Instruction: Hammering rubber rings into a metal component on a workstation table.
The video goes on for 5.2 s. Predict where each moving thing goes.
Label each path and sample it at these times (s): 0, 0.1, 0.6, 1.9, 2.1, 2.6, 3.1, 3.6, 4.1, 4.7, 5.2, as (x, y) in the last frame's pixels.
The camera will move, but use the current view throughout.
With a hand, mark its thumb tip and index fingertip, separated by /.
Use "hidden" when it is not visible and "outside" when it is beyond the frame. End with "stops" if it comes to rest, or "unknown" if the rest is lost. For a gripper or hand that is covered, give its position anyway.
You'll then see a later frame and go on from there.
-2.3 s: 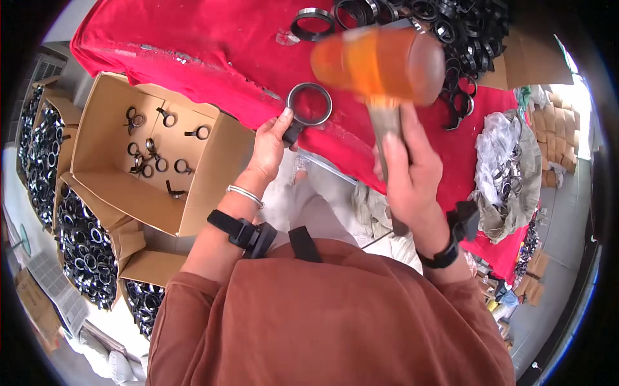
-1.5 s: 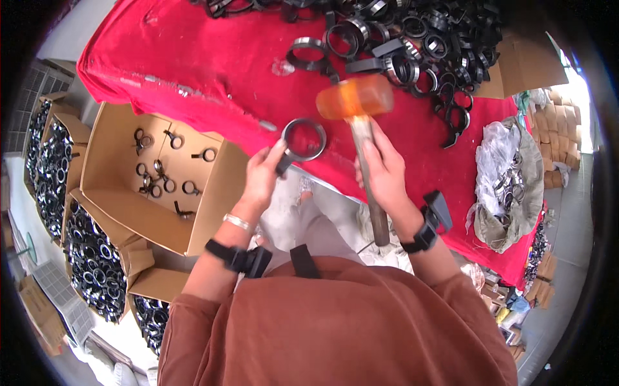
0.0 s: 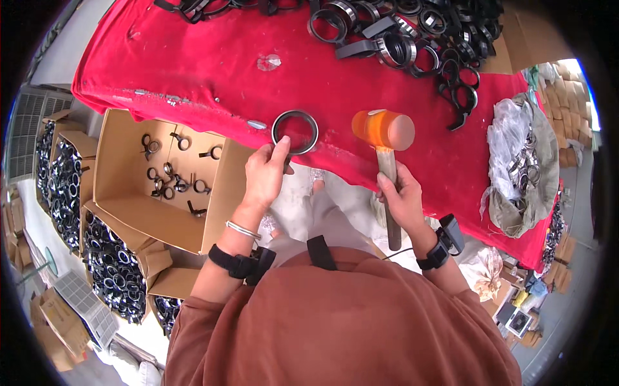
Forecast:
orange mallet with wooden handle: (385, 152) (386, 153) (392, 156) (351, 96) (305, 109) (340, 107) (372, 169) (365, 150) (372, 127) (401, 147) (401, 147)
black ring clamp with metal band: (294, 132) (294, 134) (298, 127) (307, 125) (306, 126) (310, 123) (308, 126) (309, 125) (281, 137) hidden hidden
black ring clamp with metal band: (328, 26) (328, 26) (328, 26) (328, 26) (328, 26) (328, 26) (328, 26) (328, 26) (328, 26) (330, 22) (339, 12)
left hand: (286, 140)/(286, 158) (288, 145)/(293, 155) (286, 139)/(294, 153) (286, 136)/(294, 151) (287, 136)/(295, 148) (282, 130)/(293, 147) (280, 129)/(293, 146) (281, 129)/(293, 146) (251, 141)/(265, 152) (384, 48)/(363, 29) (327, 20)/(324, 46)
right hand: (379, 178)/(383, 163) (381, 177)/(385, 159) (386, 190)/(397, 156) (361, 128)/(365, 96) (322, 138)/(324, 98) (348, 150)/(356, 113) (373, 199)/(379, 167) (365, 186)/(375, 152) (378, 153)/(379, 129) (400, 168)/(401, 153) (393, 174)/(396, 163)

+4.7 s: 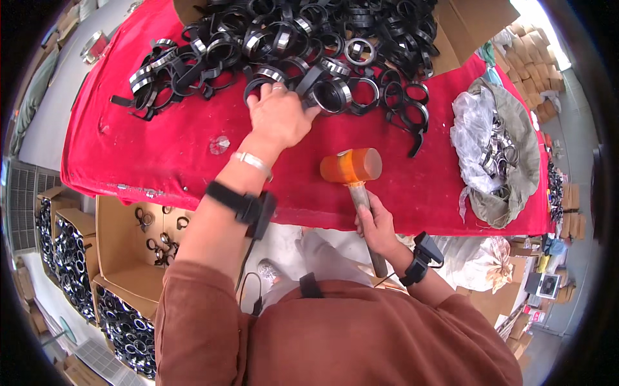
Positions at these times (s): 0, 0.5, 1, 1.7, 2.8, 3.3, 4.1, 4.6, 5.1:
orange mallet with wooden handle: (357, 187) (358, 187) (351, 192) (310, 233) (315, 186) (331, 226) (297, 184) (295, 161) (351, 181)
black ring clamp with metal band: (263, 89) (261, 83) (260, 189) (265, 180) (275, 177) (271, 172) (275, 172) (278, 179) (159, 236)
left hand: (313, 103)/(290, 89) (245, 107)/(250, 131) (243, 216)/(253, 222) (252, 209)/(260, 218) (247, 209)/(261, 216) (244, 208)/(258, 215) (245, 208)/(258, 215) (248, 210)/(260, 217) (147, 256)/(160, 253)
right hand: (359, 208)/(360, 192) (355, 215)/(358, 203) (350, 221)/(356, 208) (323, 253)/(321, 225) (322, 221)/(320, 208) (334, 249)/(327, 221) (307, 210)/(301, 176) (299, 194)/(293, 170) (356, 197)/(353, 179)

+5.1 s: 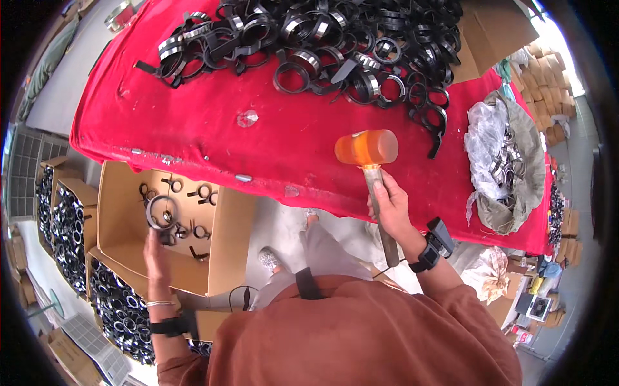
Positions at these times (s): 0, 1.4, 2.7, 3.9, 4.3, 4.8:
orange mallet with wooden handle: (371, 170) (367, 172) (313, 158) (327, 203) (330, 195) (317, 191)
black ring clamp with metal band: (291, 78) (277, 167) (276, 168) (287, 169) (286, 164) (278, 163)
left hand: (151, 228)/(165, 226) (268, 208)/(267, 206) (265, 184)/(274, 195) (271, 186)/(282, 194) (268, 175)/(284, 188) (259, 175)/(273, 188)
right hand: (375, 185)/(373, 168) (364, 198)/(369, 183) (323, 214)/(325, 172) (341, 236)/(343, 204) (333, 227)/(338, 214) (336, 218)/(331, 188)

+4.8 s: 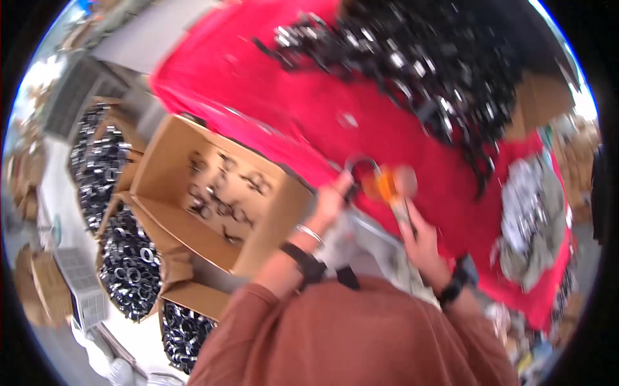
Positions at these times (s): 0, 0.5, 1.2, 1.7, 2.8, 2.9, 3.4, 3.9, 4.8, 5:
orange mallet with wooden handle: (397, 199) (384, 152) (404, 209) (399, 218) (384, 178) (390, 187) (435, 201) (434, 200) (435, 191) (432, 192)
black ring clamp with metal band: (362, 171) (366, 180) (366, 177) (367, 177) (364, 183) (342, 183) hidden hidden hidden hidden
left hand: (346, 174)/(352, 190) (350, 178)/(351, 193) (350, 177)/(352, 192) (348, 173)/(350, 189) (364, 190)/(354, 205) (339, 193)/(331, 202) (378, 134)/(371, 128) (439, 99)/(434, 103) (364, 206)/(349, 198) (363, 186)/(354, 199)
right hand: (404, 224)/(407, 199) (394, 170)/(394, 145) (404, 231)/(414, 207) (398, 235)/(408, 211) (391, 198)/(396, 174) (398, 212)/(402, 189) (436, 221)/(439, 206) (435, 219)/(434, 205) (435, 211)/(437, 197) (431, 211)/(436, 199)

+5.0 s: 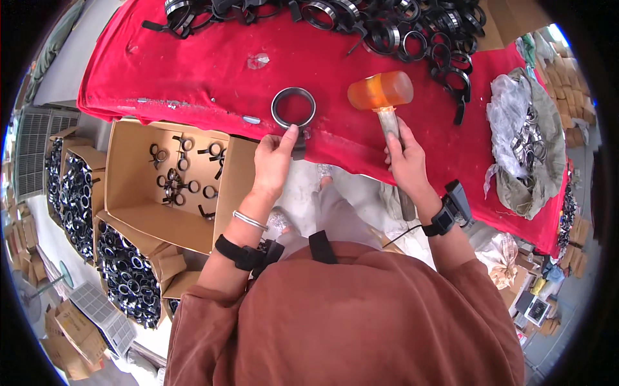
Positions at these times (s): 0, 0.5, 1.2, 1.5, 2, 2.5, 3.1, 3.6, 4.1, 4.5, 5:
orange mallet with wooden handle: (386, 112) (366, 101) (371, 104) (374, 93) stops
black ring clamp with tab: (293, 108) (298, 113) (299, 113) (309, 123) (321, 136) (327, 197) (328, 214) (319, 214) (277, 192) (273, 189) (278, 198)
silver metal band: (293, 107) (298, 112) (299, 112) (309, 122) (320, 135) (320, 195) (329, 210) (317, 212) (325, 215) (317, 208) (320, 212)
left hand: (290, 127)/(289, 145) (305, 128)/(298, 152) (304, 127)/(299, 151) (307, 136)/(306, 149) (316, 175)/(304, 136) (309, 164)/(333, 153) (315, 190)/(334, 184) (305, 171)/(331, 185) (254, 149)/(300, 165) (243, 146)/(296, 159) (252, 153)/(308, 168)
right hand: (390, 135)/(394, 120) (375, 137)/(381, 103) (380, 137)/(386, 109) (387, 111)/(385, 101) (307, 167)/(341, 106) (323, 224)/(325, 160) (346, 200)/(345, 193) (328, 195)/(342, 185) (332, 197)/(342, 191) (329, 188)/(337, 183) (338, 192)/(340, 191)

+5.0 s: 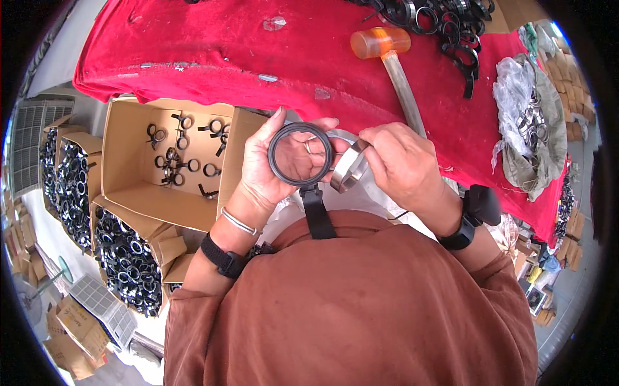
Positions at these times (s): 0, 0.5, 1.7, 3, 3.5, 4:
black ring clamp with tab: (301, 153) (305, 172) (300, 159) (320, 162) (331, 178) (327, 170)
silver metal band: (349, 166) (361, 159) (362, 149) (316, 163) (328, 178) (327, 169)
left hand: (273, 106)/(334, 121) (284, 123)/(338, 149) (279, 111)/(333, 137) (298, 113)/(335, 132) (319, 122)/(346, 144) (301, 118)/(340, 155)
right hand: (368, 145)/(371, 143) (381, 141)/(383, 139) (376, 168)/(375, 117) (330, 191)/(319, 133) (334, 205)/(335, 150) (338, 142)/(336, 152)

